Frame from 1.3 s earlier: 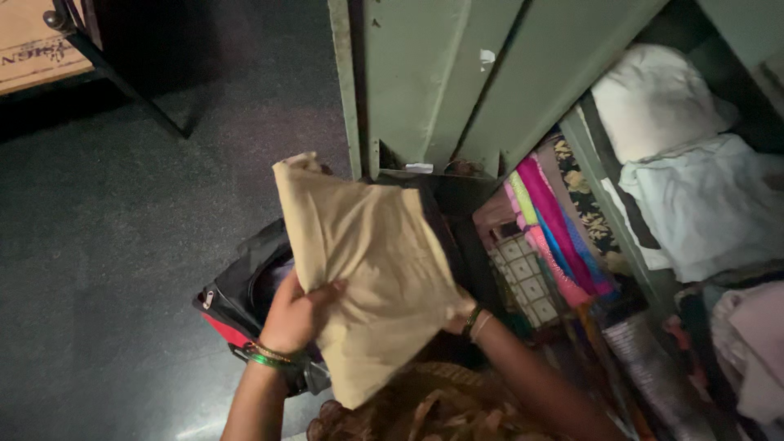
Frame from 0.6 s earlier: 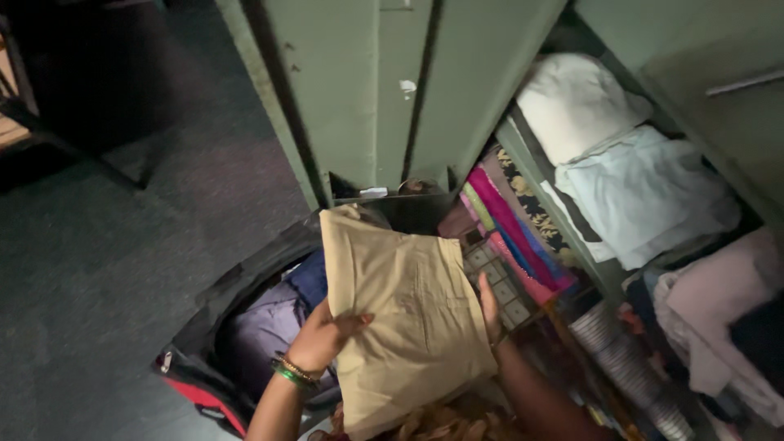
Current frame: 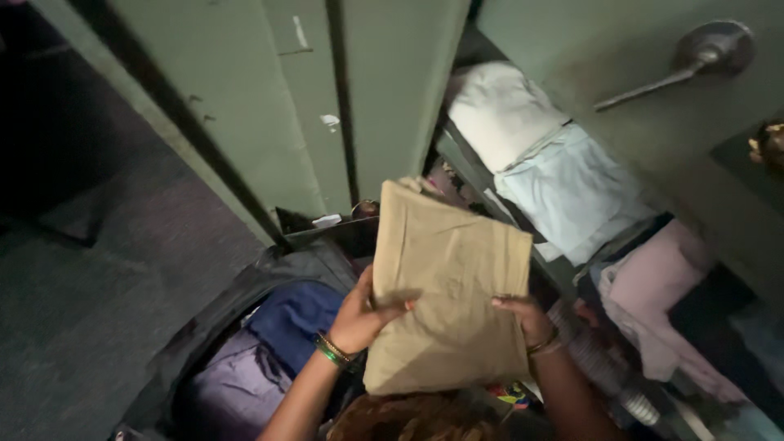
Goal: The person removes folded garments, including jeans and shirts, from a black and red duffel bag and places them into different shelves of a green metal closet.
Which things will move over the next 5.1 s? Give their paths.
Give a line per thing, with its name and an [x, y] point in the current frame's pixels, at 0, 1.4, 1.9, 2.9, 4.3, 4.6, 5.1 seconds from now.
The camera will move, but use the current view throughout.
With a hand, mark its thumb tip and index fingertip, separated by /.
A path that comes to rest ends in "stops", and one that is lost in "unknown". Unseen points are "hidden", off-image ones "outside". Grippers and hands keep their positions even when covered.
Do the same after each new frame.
folded khaki trousers: [448, 292] [569, 212] [560, 214] [560, 204] [578, 175] stops
left hand: [406, 308]/[393, 266] [568, 175]/[561, 136] [569, 159]/[555, 153] [560, 182]/[555, 146] [352, 323]/[345, 309] [317, 355]/[312, 342] [284, 385]/[286, 377]
right hand: [499, 304]/[485, 292] [657, 208]/[660, 203] [646, 191]/[659, 184] [613, 202]/[628, 194] [371, 290]/[363, 277] [330, 311]/[325, 282] [315, 343]/[308, 341]

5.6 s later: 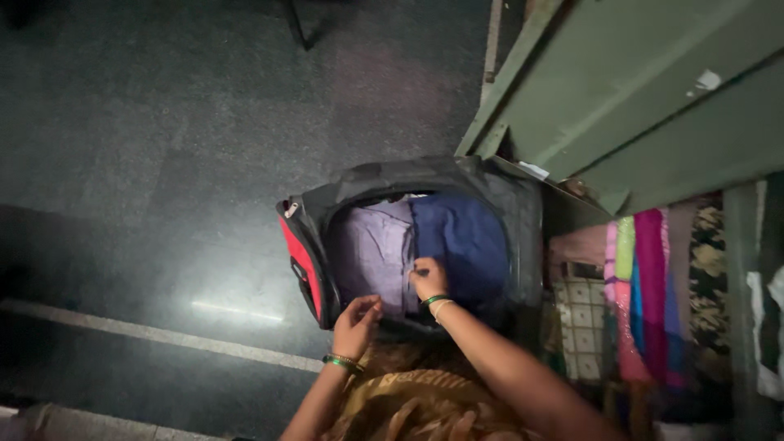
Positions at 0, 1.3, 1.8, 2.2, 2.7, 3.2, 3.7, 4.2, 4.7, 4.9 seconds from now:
folded lavender trousers: [374, 251] [365, 247] [386, 255] [415, 255] [485, 259] [592, 295] [783, 332] outside outside outside
left hand: [377, 308]/[377, 301] [366, 312]/[368, 306] [370, 305]/[370, 296] [372, 294]/[357, 284] [445, 297]/[433, 259] [561, 320]/[560, 255] outside outside outside outside
right hand: [406, 271]/[415, 260] [376, 275]/[392, 264] [401, 261]/[409, 236] [435, 254]/[437, 224] [535, 262]/[528, 246] [647, 333]/[639, 302] outside outside outside outside

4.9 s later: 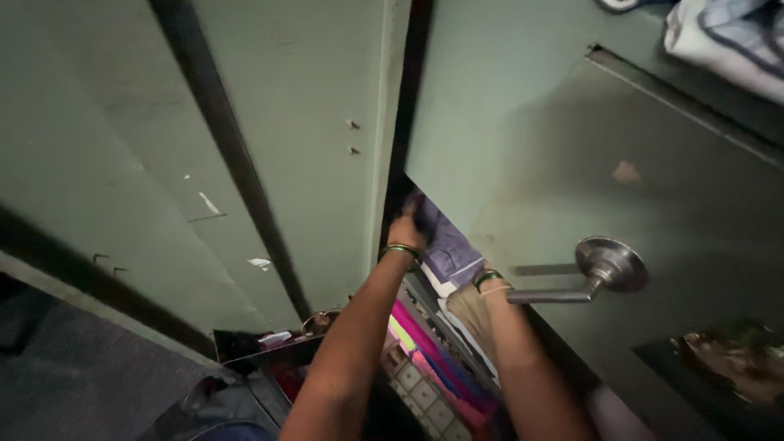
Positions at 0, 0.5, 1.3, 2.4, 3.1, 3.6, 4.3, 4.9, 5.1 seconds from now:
folded lavender trousers: [446, 245] [420, 222] [432, 222] [439, 227] stops
folded navy blue garment: [235, 434] [235, 434] [235, 434] [235, 434] outside outside outside outside outside
left hand: [419, 236]/[414, 196] [437, 270]/[407, 235] [394, 339]/[377, 310] outside outside outside outside outside outside
right hand: [483, 237]/[492, 221] [434, 231]/[457, 213] [417, 251]/[430, 227] outside outside outside outside outside outside

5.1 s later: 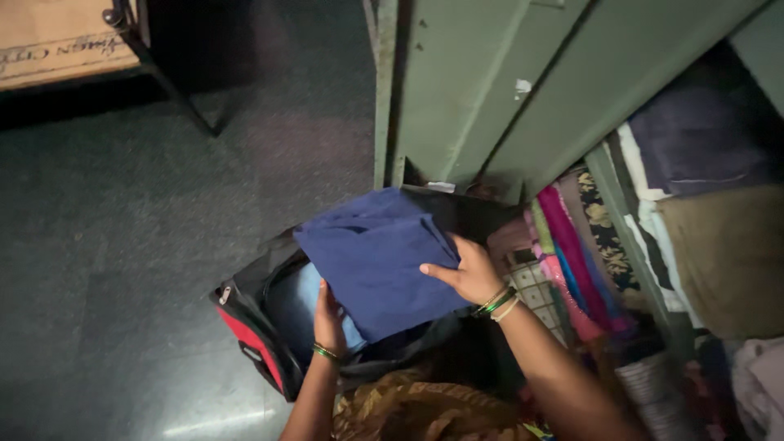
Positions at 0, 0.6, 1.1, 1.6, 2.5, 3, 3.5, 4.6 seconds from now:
folded navy blue garment: [380, 263] [495, 259] [684, 261] [774, 280] [736, 280] [749, 267] [745, 255] [745, 255]
left hand: [323, 282]/[336, 272] [455, 299]/[442, 254] [620, 257]/[629, 209] outside [758, 219]/[763, 210] [741, 239]/[771, 212] [711, 272]/[749, 229] [472, 308]/[458, 266]
right hand: [423, 268]/[427, 240] [544, 269]/[549, 250] [757, 286]/[783, 267] outside outside outside [769, 275]/outside [483, 276]/[479, 252]

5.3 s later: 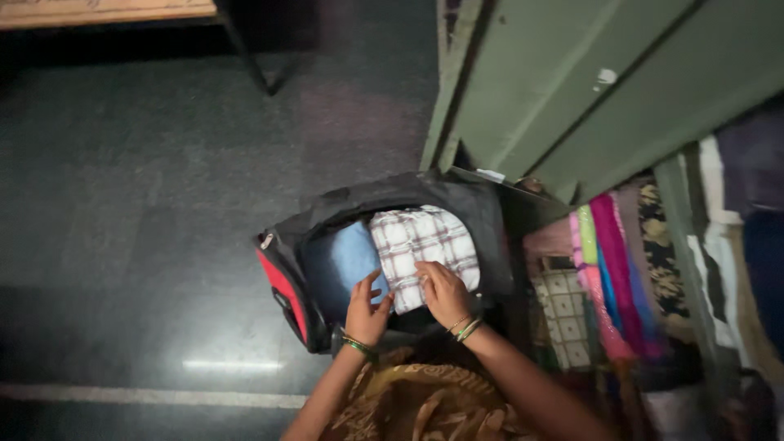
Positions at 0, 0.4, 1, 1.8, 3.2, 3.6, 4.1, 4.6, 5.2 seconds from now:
folded light blue jeans: [343, 263] [343, 263] [353, 262] [362, 264] [403, 262] [411, 268] [445, 257] [578, 255] outside
left hand: [393, 295]/[379, 270] [365, 305]/[350, 285] [348, 322]/[338, 293] [350, 311]/[335, 290] [300, 279]/[337, 260] [381, 293]/[371, 262] [421, 273]/[400, 236] [568, 269]/[553, 211] outside
right hand: [428, 276]/[419, 265] [390, 281]/[384, 277] [365, 260]/[377, 245] [370, 266]/[372, 259] [450, 243]/[431, 248] [452, 247]/[439, 251] [492, 268]/[478, 256] [622, 286]/[609, 271] outside

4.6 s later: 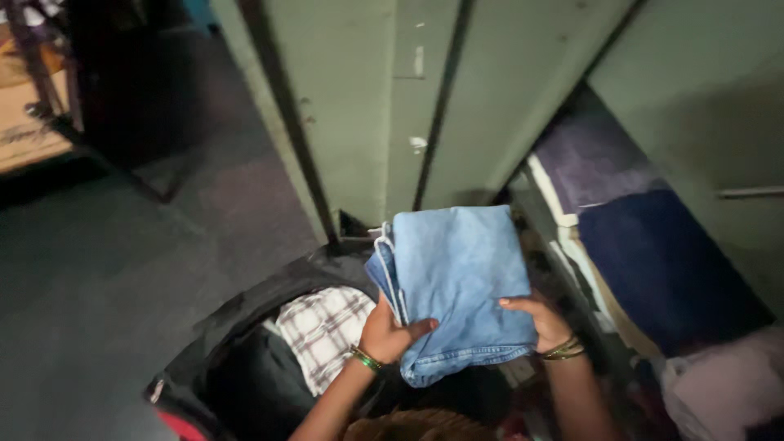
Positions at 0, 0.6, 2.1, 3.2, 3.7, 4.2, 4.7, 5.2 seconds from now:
folded light blue jeans: [458, 292] [620, 221] [584, 163] [591, 147] stops
folded white plaid shirt: [325, 331] [325, 331] [325, 331] [325, 331] [325, 331] [325, 331] [335, 327] [341, 322]
left hand: [434, 324]/[406, 271] [596, 216]/[570, 150] [629, 164]/[621, 136] [495, 277]/[482, 236] [376, 341]/[361, 311] [330, 362]/[313, 360] [329, 340]/[305, 350] [336, 333]/[321, 334]
right hand: [507, 304]/[495, 292] [669, 252]/[661, 239] [611, 165]/[623, 158] [570, 187]/[595, 161] [418, 280]/[424, 262] [346, 334]/[344, 324] [382, 343]/[381, 334] [373, 346]/[371, 335]

